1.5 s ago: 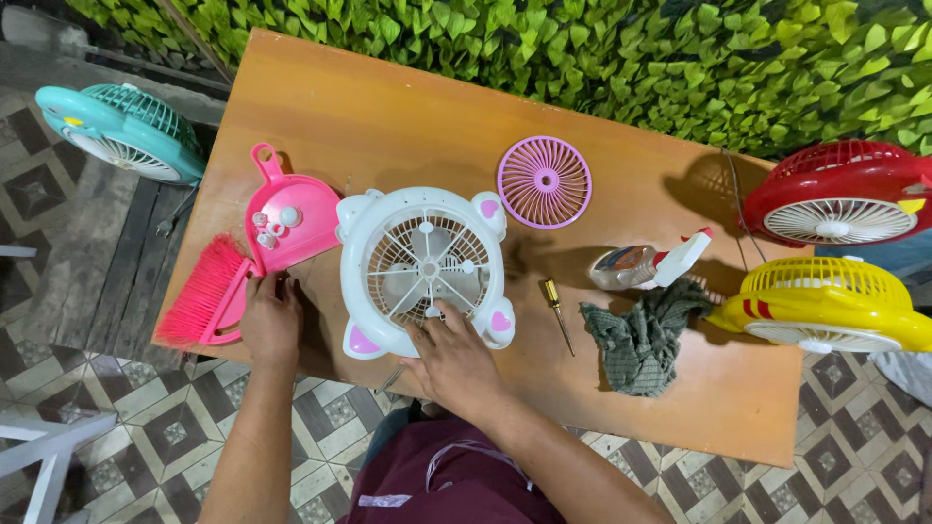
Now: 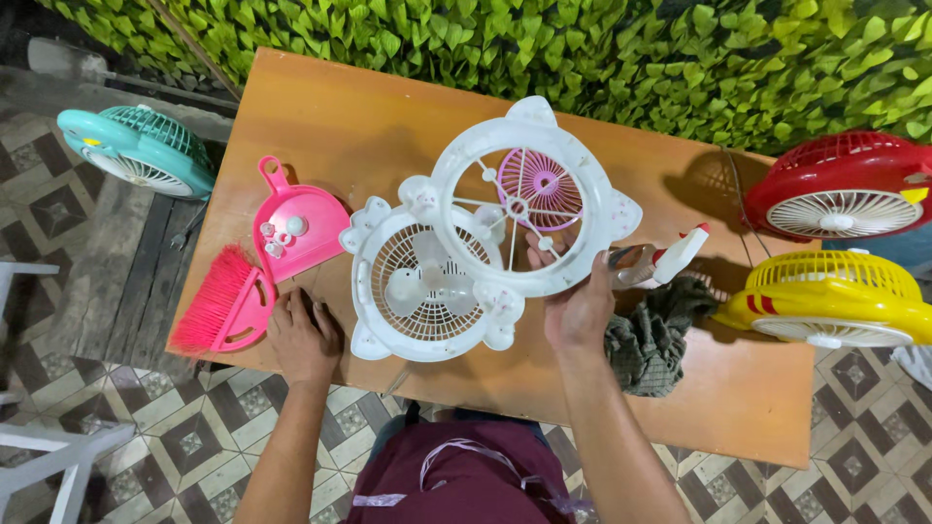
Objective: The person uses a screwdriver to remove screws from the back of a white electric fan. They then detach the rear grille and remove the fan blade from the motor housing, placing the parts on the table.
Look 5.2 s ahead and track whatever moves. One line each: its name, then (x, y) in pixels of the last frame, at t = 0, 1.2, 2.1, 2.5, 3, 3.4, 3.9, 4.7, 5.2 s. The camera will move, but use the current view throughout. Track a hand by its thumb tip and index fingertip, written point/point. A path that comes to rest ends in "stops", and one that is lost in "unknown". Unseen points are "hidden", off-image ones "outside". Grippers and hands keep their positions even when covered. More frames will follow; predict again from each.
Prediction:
white spoked grille frame: (518, 207) (461, 149) (447, 149) stops
white fan housing with motor: (428, 284) (428, 284) (429, 290) (448, 271) stops
left hand: (318, 305)/(296, 288) (324, 314)/(300, 296) (322, 312)/(299, 295) (319, 314)/(296, 296) (357, 344)/(349, 329) (433, 375)/(434, 353) (419, 365)/(418, 347) (425, 364)/(424, 345) (426, 366)/(430, 365)
right hand: (607, 252)/(571, 227) (501, 192)/(498, 191) (493, 297)/(501, 295) (508, 279)/(513, 272) (501, 345)/(501, 323) (485, 327)/(485, 309) (487, 344)/(488, 320) (443, 369)/(443, 351) (431, 389)/(433, 378)

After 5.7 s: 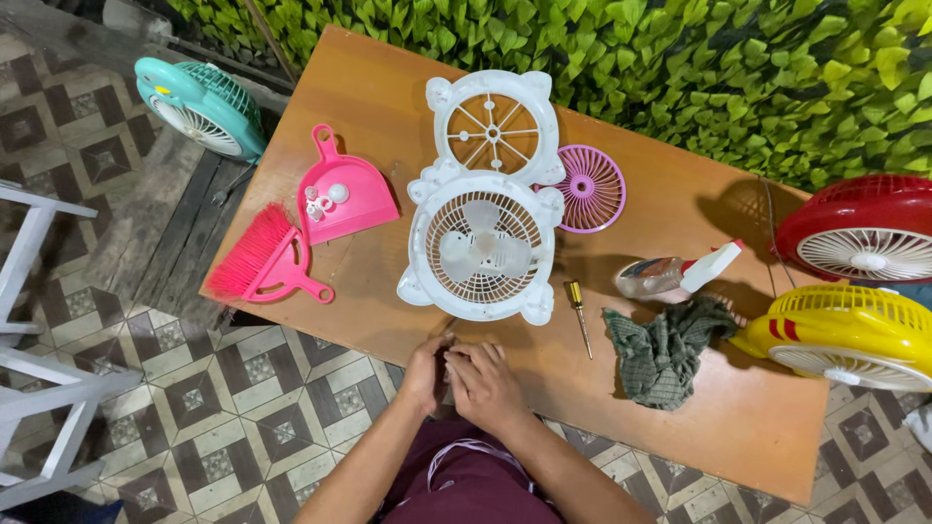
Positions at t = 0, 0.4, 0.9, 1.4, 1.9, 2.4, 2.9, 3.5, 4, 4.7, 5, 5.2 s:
white fan housing with motor: (482, 246) (482, 246) (482, 246) (482, 246) (482, 246) (482, 246) (482, 246) (482, 246) (482, 246) (513, 260) (521, 258) (501, 263)
translucent fan blade: (485, 243) (485, 243) (485, 243) (485, 243) (485, 243) (485, 243) (485, 243) (485, 243) (485, 243) (485, 243) (485, 243) (505, 262)
bunch of small screws: (446, 346) hidden hidden hidden hidden hidden hidden (368, 192) stops
left hand: (446, 334)/(451, 343) (334, 271)/(344, 282) (335, 248)/(324, 252) (355, 241)/(342, 241) (367, 195)/(353, 192) (383, 206)/(377, 182) (387, 209)/(382, 191) (411, 316)/(406, 292) (415, 307)/(398, 282) (505, 298)/(496, 261) (501, 303)/(480, 256) (458, 272)/(417, 246)
right hand: (450, 370)/(448, 357) (556, 345)/(556, 336) (561, 339)/(564, 331) (558, 336)/(562, 329) (556, 337)/(563, 336) (561, 342)/(567, 332) (563, 346)/(571, 336) (572, 341)/(577, 337) (571, 345)/(571, 331) (572, 306)/(566, 306) (576, 294)/(585, 275) (512, 275)/(533, 241)

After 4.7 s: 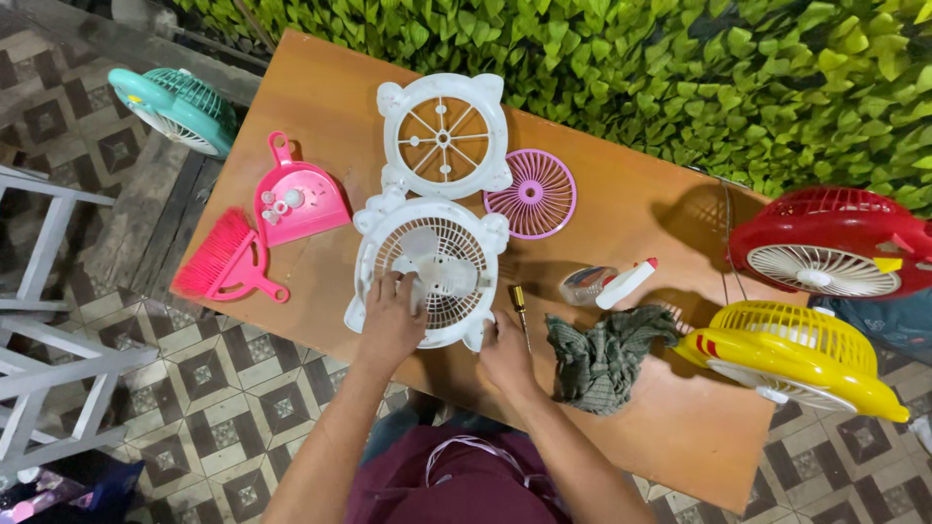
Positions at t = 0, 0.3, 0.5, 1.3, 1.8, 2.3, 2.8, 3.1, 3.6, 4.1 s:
white fan housing with motor: (428, 274) (425, 274) (418, 275) (420, 280) (413, 281) (413, 280) (423, 283) (417, 284) (400, 286) (398, 284)
translucent fan blade: (431, 271) (431, 271) (424, 274) (424, 287) (422, 288) (421, 289) (420, 292) (397, 270) (538, 194) (529, 211)
left hand: (422, 310)/(413, 274) (410, 316)/(389, 271) (373, 284)/(336, 258) (395, 290)/(346, 264) (399, 281)/(345, 236) (393, 304)/(391, 282) (400, 301)/(398, 280) (405, 294)/(401, 256) (387, 314)/(372, 281) (380, 312)/(359, 277)
right hand: (485, 320)/(483, 319) (478, 312)/(491, 292) (415, 292)/(438, 259) (408, 285)/(434, 281) (405, 291)/(429, 288) (408, 294)/(425, 287) (406, 298)/(428, 285) (383, 272)/(411, 268) (535, 214)/(535, 208) (521, 231)/(521, 223)

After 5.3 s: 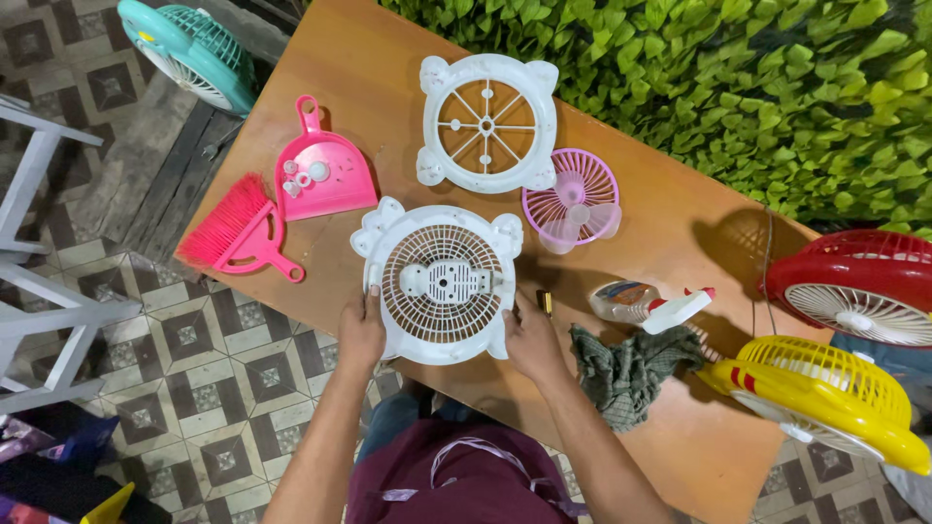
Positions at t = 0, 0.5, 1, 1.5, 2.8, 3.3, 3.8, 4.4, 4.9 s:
white fan housing with motor: (441, 284) (433, 258) (427, 258) (433, 256) (429, 263) (431, 262) (438, 259) (438, 257) (429, 261)
left hand: (374, 288)/(377, 287) (367, 276)/(373, 260) (363, 275)/(367, 260) (366, 276)/(372, 262) (364, 278)/(367, 261) (365, 279)/(369, 262) (370, 279)/(373, 265) (370, 274)/(372, 259) (362, 269)/(366, 266)
right hand: (504, 311)/(499, 286) (499, 287)/(504, 250) (497, 288)/(504, 250) (501, 285)/(506, 252) (497, 293)/(506, 255) (500, 292)/(508, 255) (503, 288)/(513, 254) (503, 287)/(513, 252) (511, 293)/(525, 280)

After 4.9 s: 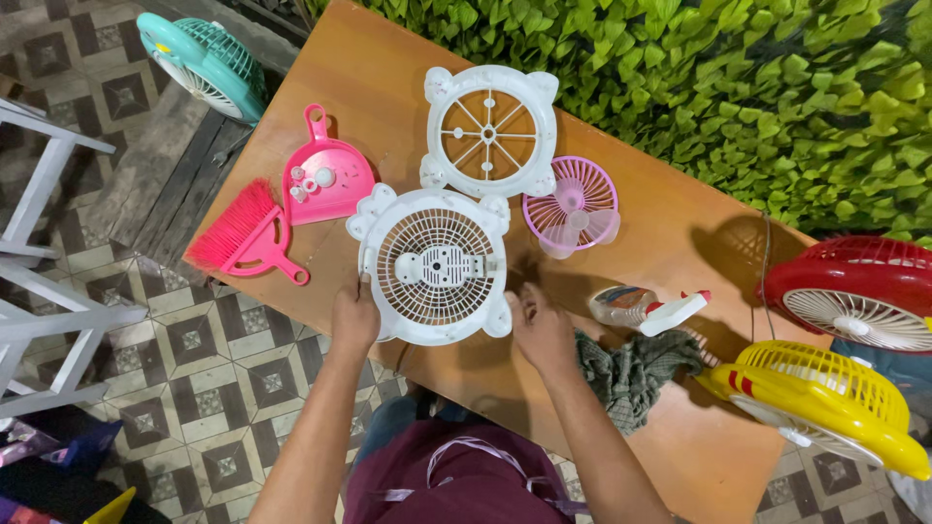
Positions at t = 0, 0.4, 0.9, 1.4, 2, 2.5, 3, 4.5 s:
yellow-handled screwdriver: (543, 308) (541, 305) (540, 273) (511, 270) (499, 269) (476, 257) hidden hidden
left hand: (367, 273)/(371, 271) (387, 289)/(373, 303) (393, 301)/(367, 282) (394, 302)/(365, 278) (393, 300)/(367, 283) (387, 295)/(366, 285) stops
right hand: (513, 299)/(527, 286) (537, 303)/(557, 296) (559, 280)/(574, 264) (522, 284)/(533, 268) (507, 282)/(516, 266) (481, 271)/(492, 264) (472, 260)/(474, 258) (475, 260)/(477, 242)

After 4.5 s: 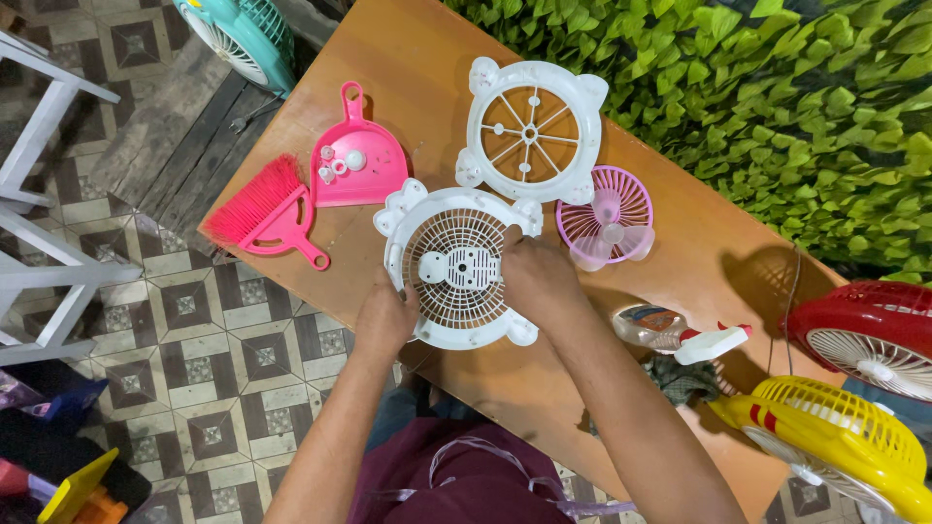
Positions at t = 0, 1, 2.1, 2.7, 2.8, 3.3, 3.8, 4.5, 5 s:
yellow-handled screwdriver: hidden hidden hidden hidden hidden (512, 266) (496, 271) (462, 278) (451, 277)
left hand: (410, 286)/(388, 279) (412, 287)/(391, 277) (413, 287)/(391, 275) (413, 286)/(390, 276) (412, 286)/(389, 276) (412, 288)/(392, 273) (412, 302)/(406, 287) stops
right hand: (515, 267)/(518, 249) (503, 274)/(504, 242) (505, 254)/(529, 262) (520, 272)/(519, 256) (510, 268)/(515, 251) (501, 263)/(514, 256) (488, 268)/(493, 266) (454, 279)/(464, 273) (442, 279)/(453, 272)

